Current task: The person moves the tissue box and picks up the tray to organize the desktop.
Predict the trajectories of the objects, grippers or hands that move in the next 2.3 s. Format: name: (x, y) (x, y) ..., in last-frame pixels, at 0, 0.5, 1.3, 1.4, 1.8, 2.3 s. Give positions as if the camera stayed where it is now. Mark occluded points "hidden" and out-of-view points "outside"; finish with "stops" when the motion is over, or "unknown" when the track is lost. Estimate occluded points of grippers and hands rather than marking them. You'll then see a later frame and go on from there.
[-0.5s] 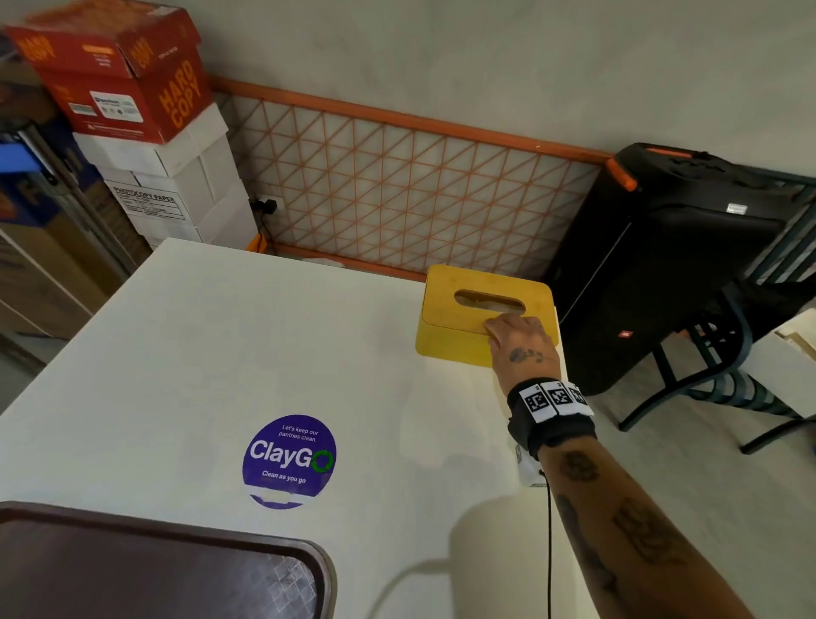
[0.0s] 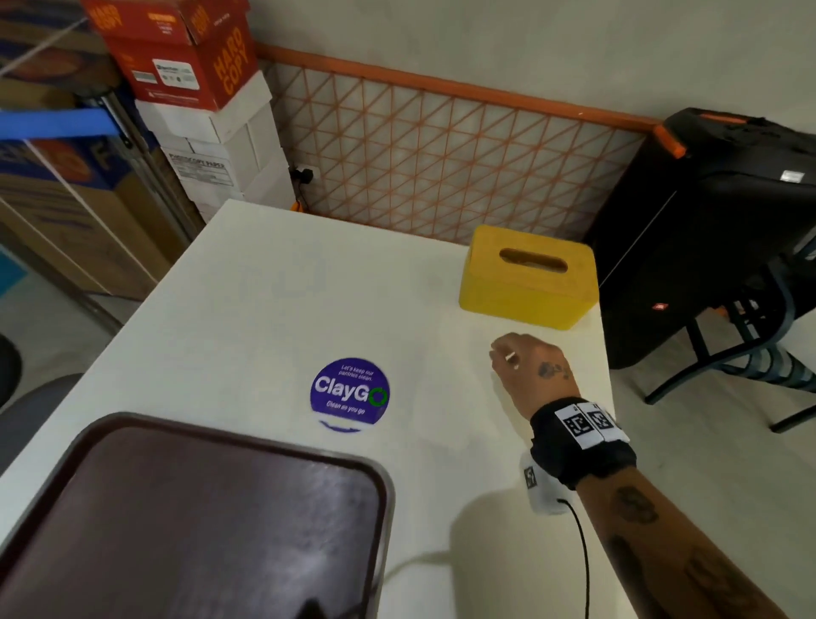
brown plastic tray: (198, 542) (198, 542) (282, 435) (290, 392) (321, 298) (343, 286)

